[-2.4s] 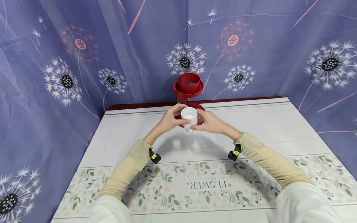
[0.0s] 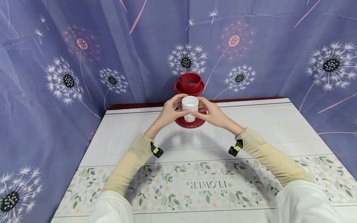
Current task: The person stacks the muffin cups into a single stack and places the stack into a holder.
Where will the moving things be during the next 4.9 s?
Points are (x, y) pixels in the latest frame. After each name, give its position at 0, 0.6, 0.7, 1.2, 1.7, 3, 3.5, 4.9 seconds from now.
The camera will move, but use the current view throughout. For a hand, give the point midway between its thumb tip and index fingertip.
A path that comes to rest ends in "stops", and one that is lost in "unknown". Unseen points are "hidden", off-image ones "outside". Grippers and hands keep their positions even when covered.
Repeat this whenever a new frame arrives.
stack of white muffin cups: (190, 108) (189, 105) (189, 104) (189, 100) (189, 97) (189, 86) (189, 80) (190, 66)
left hand: (191, 103) (189, 99) (188, 99) (188, 95) (188, 92) (188, 80) (187, 74) (186, 63)
right hand: (195, 107) (194, 103) (194, 102) (193, 97) (194, 95) (194, 83) (195, 78) (196, 64)

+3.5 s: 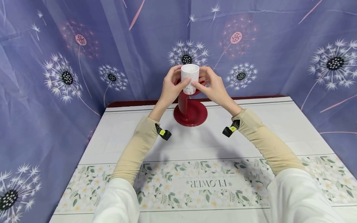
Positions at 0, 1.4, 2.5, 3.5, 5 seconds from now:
stack of white muffin cups: (190, 78) (191, 64) (189, 63) (189, 71) (189, 78)
left hand: (188, 72) (187, 60) (186, 60) (190, 69) (190, 77)
right hand: (196, 76) (197, 62) (195, 61) (194, 70) (194, 74)

